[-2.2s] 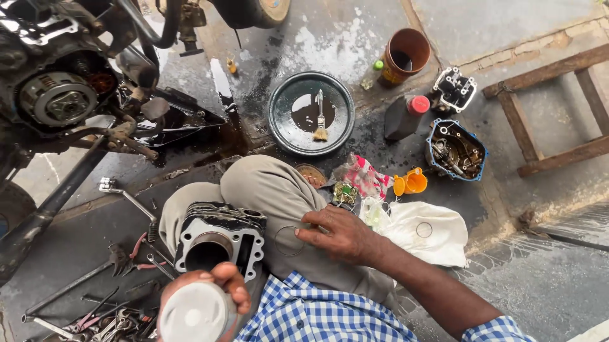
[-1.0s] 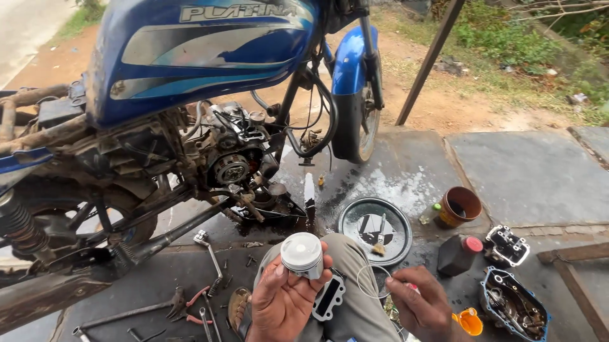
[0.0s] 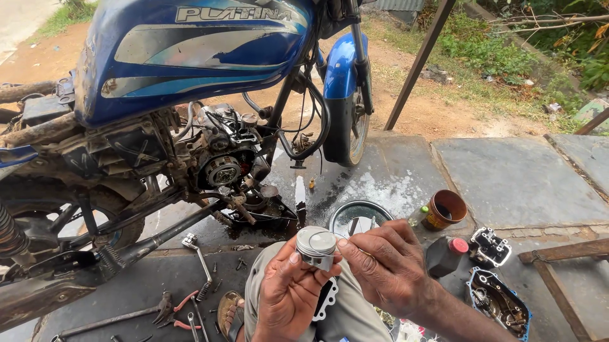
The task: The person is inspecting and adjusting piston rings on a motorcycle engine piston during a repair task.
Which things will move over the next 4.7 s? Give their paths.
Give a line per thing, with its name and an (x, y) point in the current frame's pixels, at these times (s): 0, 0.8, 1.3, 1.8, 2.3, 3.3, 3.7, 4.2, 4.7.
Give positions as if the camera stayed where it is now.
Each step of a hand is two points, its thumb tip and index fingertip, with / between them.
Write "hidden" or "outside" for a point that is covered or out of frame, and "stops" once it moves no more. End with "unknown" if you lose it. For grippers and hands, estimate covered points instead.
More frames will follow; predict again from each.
silver engine piston: (316, 247) (321, 244) (324, 247) (323, 248) (328, 249) (326, 266) (327, 262) stops
thin metal piston ring: (325, 240) (324, 240) (323, 241) (322, 243) (329, 244) (325, 254) (326, 252) stops
left hand: (293, 252)/(315, 231) (320, 262)/(306, 230) (330, 267)/(308, 233) (333, 265)/(307, 234) (334, 271)/(305, 240) (313, 287)/(310, 247) (310, 275)/(313, 238) (313, 268)/(307, 232) (300, 261)/(325, 247)
right hand: (344, 258)/(340, 242) (341, 264)/(333, 246) (339, 266)/(329, 250) (341, 265)/(330, 250) (337, 283)/(326, 258) (349, 253)/(337, 245) (341, 253)/(340, 241) (344, 243)/(345, 237) (342, 253)/(342, 244)

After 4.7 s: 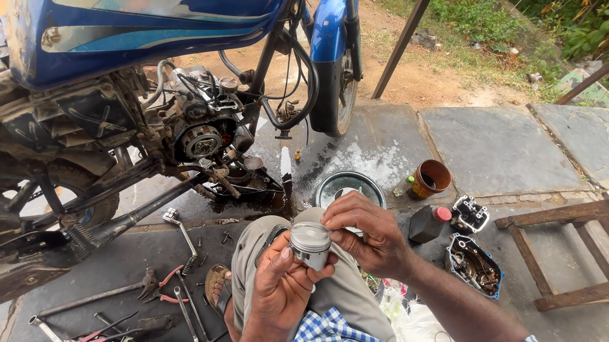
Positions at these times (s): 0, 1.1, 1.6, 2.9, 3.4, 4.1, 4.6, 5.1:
left hand: (284, 246)/(310, 229) (285, 248)/(320, 240) (288, 247)/(311, 242) (296, 238)/(311, 233) (302, 235)/(327, 236) stops
right hand: (329, 237)/(329, 228) (328, 255)/(330, 240) (330, 254)/(330, 244) (334, 261)/(325, 247) (335, 249)/(331, 247) stops

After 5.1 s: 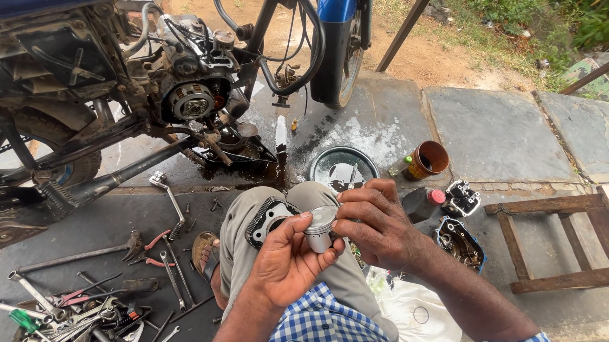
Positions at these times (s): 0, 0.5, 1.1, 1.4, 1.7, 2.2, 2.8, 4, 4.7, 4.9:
right hand: (337, 229)/(336, 228) (338, 227)/(337, 228) (335, 239)/(335, 231) (337, 243)/(336, 233) (339, 237)/(338, 232) (341, 233)/(342, 231) (341, 243)/(339, 234) (348, 231)/(343, 229) (348, 236)/(349, 229) (348, 237)/(351, 228)

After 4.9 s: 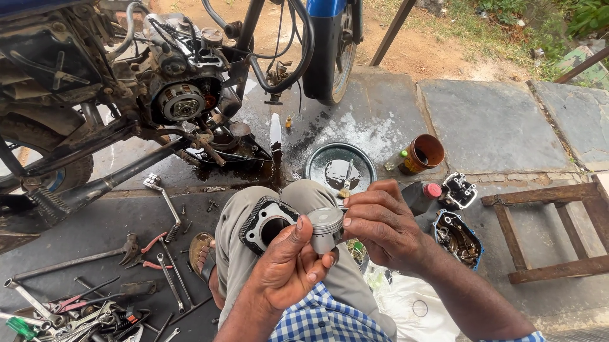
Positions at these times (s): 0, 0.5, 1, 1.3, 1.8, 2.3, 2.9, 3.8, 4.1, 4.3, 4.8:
right hand: (343, 236)/(345, 227) (359, 225)/(348, 204) (355, 226)/(339, 211) (354, 225)/(340, 211) (353, 225)/(342, 211) (355, 228)/(350, 219) (352, 230)/(348, 222) (343, 235)/(345, 217) (345, 230)/(347, 219) stops

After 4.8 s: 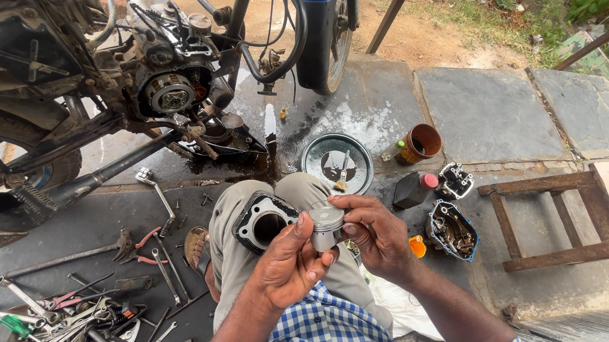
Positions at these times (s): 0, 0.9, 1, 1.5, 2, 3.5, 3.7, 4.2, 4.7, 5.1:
left hand: (297, 213)/(329, 226) (296, 214)/(327, 225) (297, 214)/(327, 225) (301, 214)/(328, 226) (298, 212)/(324, 222) (298, 216)/(327, 224) (297, 220)/(331, 232) (294, 216)/(331, 228) (320, 237)/(322, 206) (308, 236)/(326, 215)
right hand: (345, 228)/(348, 219) (343, 231)/(350, 222) (343, 229)/(349, 222) (346, 226)/(347, 225) (343, 232)/(345, 223) (342, 234)/(343, 210) (346, 242)/(338, 202) (346, 236)/(331, 197) (331, 243)/(337, 194) (336, 238)/(335, 203)

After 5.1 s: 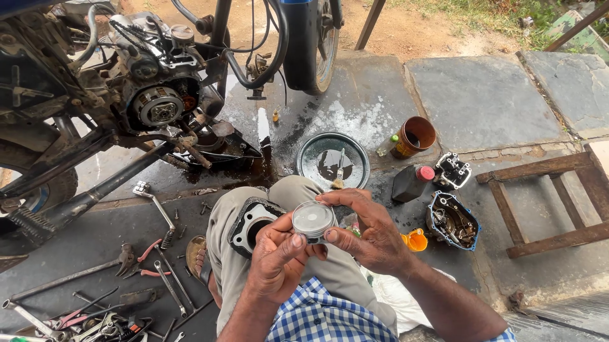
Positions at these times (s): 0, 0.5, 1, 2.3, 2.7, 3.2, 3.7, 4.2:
silver engine piston: (312, 222) (306, 221) (304, 232) (305, 238) (300, 243) (298, 241) (301, 244) (311, 233)
thin metal piston ring: (312, 218) (306, 215) (304, 224) (305, 229) (300, 237) (300, 235) (301, 240) (313, 226)
left hand: (298, 238)/(317, 215) (300, 235)/(312, 210) (284, 235)/(317, 222) (277, 236)/(315, 229) (271, 236)/(316, 237) (269, 231)/(309, 229) (270, 234)/(309, 232) (282, 223)/(315, 228)
right hand: (327, 238)/(324, 203) (317, 241)/(320, 205) (325, 235)/(323, 222) (325, 247)/(330, 231) (321, 254)/(319, 234) (320, 253)/(328, 237) (329, 262)/(320, 209) (323, 251)/(321, 191)

